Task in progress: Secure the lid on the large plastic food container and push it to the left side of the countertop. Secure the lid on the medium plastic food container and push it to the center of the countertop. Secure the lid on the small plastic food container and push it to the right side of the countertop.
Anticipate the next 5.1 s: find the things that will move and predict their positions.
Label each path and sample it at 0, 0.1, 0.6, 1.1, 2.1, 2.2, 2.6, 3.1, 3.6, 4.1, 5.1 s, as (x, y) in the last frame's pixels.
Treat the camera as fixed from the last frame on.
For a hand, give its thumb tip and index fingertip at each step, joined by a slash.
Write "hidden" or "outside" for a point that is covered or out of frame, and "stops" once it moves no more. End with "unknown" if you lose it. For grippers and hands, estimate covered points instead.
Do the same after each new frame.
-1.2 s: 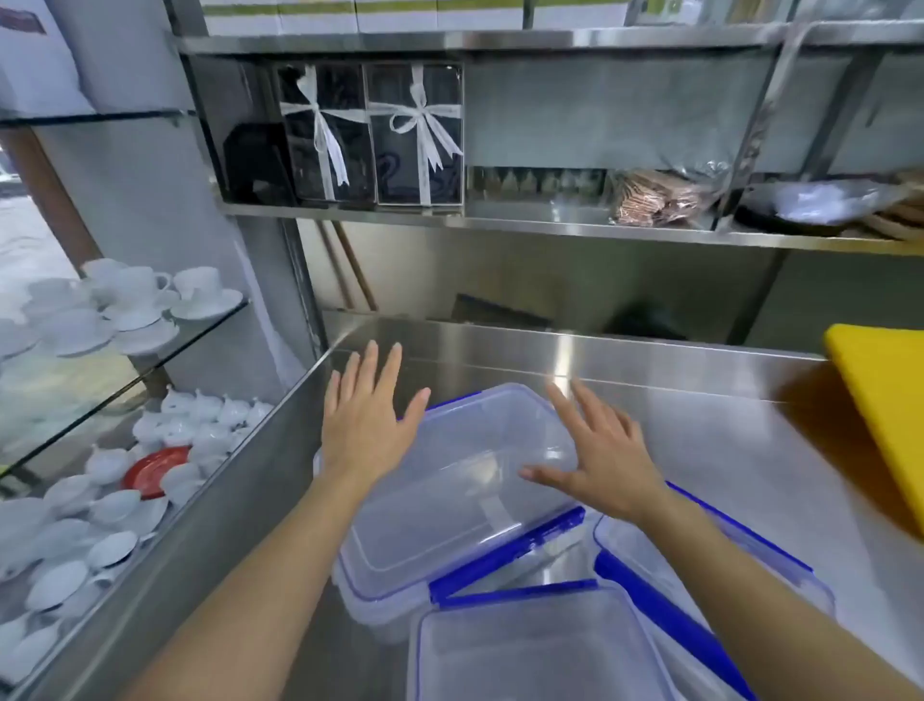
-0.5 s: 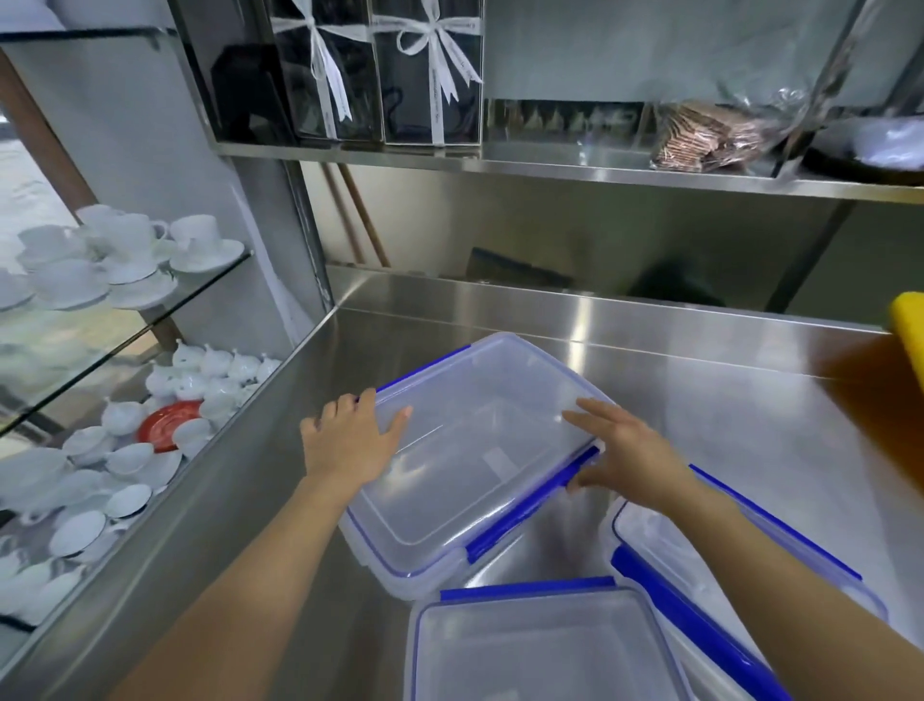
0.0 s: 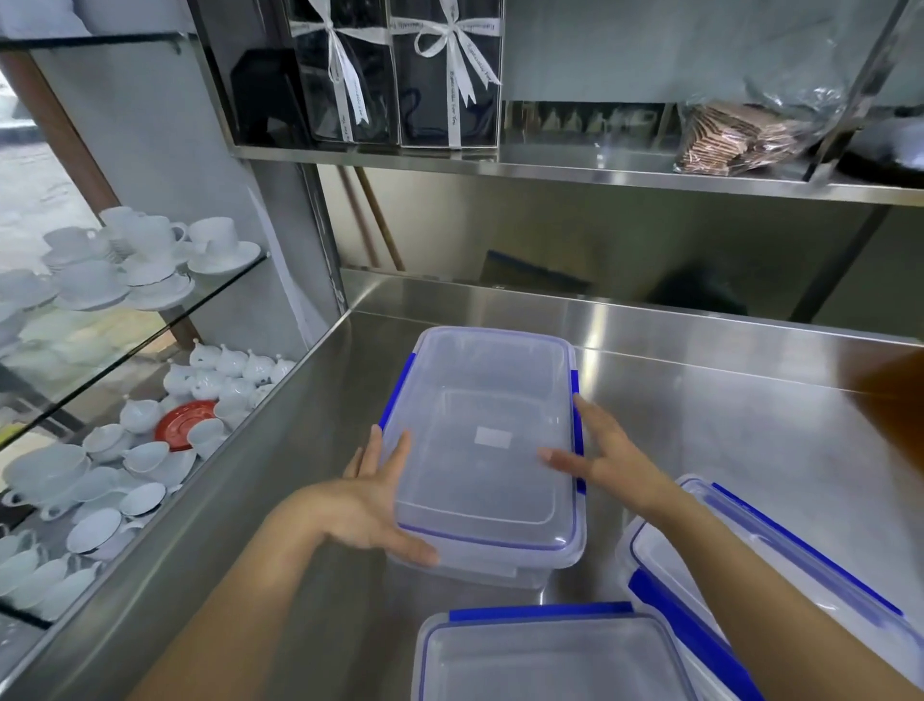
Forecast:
large clear container with blue clips: (488, 445) (485, 445) (495, 378) (500, 367) (487, 369) stops
clear container with blue label on lid: (772, 600) (772, 600) (772, 600) (772, 600) (710, 522) (710, 520) (704, 514) (663, 402) (670, 378) stops
small plain clear container with blue clips: (552, 669) (552, 669) (552, 669) (552, 669) (552, 669) (552, 669) (552, 669) (552, 669) (552, 669) (552, 669) (665, 646)
left hand: (439, 555)/(405, 424) (434, 571)/(415, 426) (463, 460)/(442, 377) (465, 434)/(444, 369) (711, 541)/(685, 501) (718, 570)/(667, 481) (725, 638)/(665, 470) (646, 459)/(639, 422) (663, 452)/(633, 383) (635, 531)/(605, 500) (636, 624)/(580, 596)
right hand: (535, 450)/(545, 394) (528, 524)/(532, 414) (523, 460)/(535, 388) (533, 438)/(548, 386) (721, 468)/(767, 482) (713, 466)/(765, 473) (758, 639)/(726, 480) (692, 466)/(700, 420) (677, 432)/(703, 390) (675, 481)/(695, 457) (686, 632)/(734, 552)

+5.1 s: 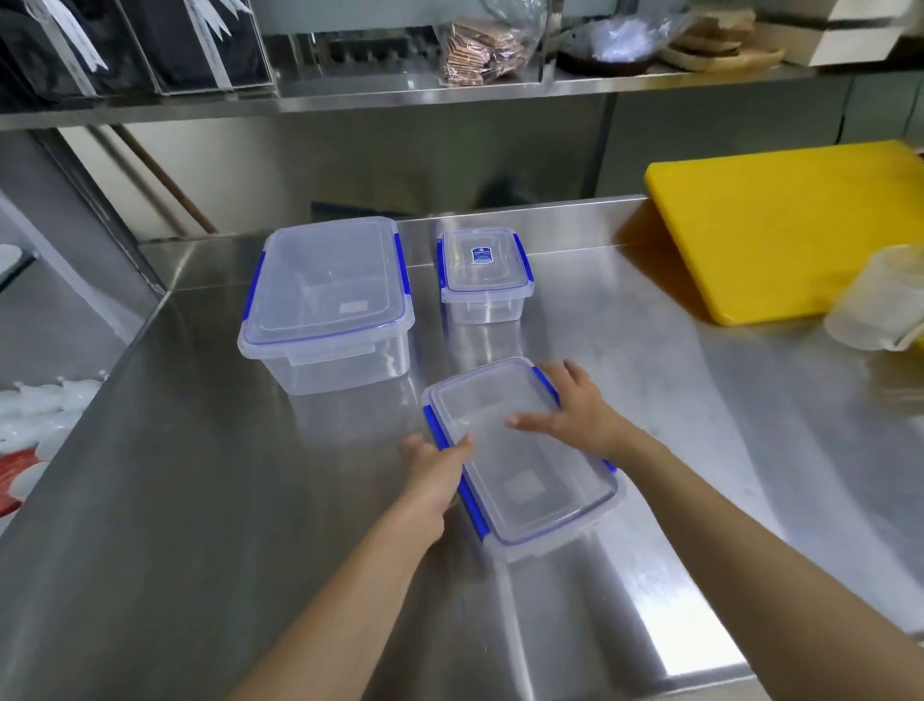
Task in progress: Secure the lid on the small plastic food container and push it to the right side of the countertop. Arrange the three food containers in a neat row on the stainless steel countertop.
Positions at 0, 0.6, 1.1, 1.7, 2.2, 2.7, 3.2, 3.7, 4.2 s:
clear container with blue label on lid: (484, 269) (484, 269) (484, 269) (484, 269) (484, 269) (484, 269) (493, 260) (511, 252) (518, 244)
small plain clear container with blue clips: (520, 455) (542, 438) (604, 348) (592, 266) (616, 257) (638, 246) stops
left hand: (478, 431)/(443, 437) (555, 531)/(481, 396) (606, 385)/(574, 341) (592, 281)/(573, 255) (616, 275)/(595, 249) (592, 244)/(570, 227) (482, 277)/(461, 278) (492, 268)/(446, 267) (360, 270)/(325, 258)
right hand: (506, 417)/(533, 361) (609, 528)/(589, 389) (649, 386)/(656, 337) (632, 279)/(641, 254) (655, 272)/(663, 239) (641, 259)/(653, 227) (510, 288)/(515, 251) (514, 282)/(523, 246) (435, 303)/(442, 260)

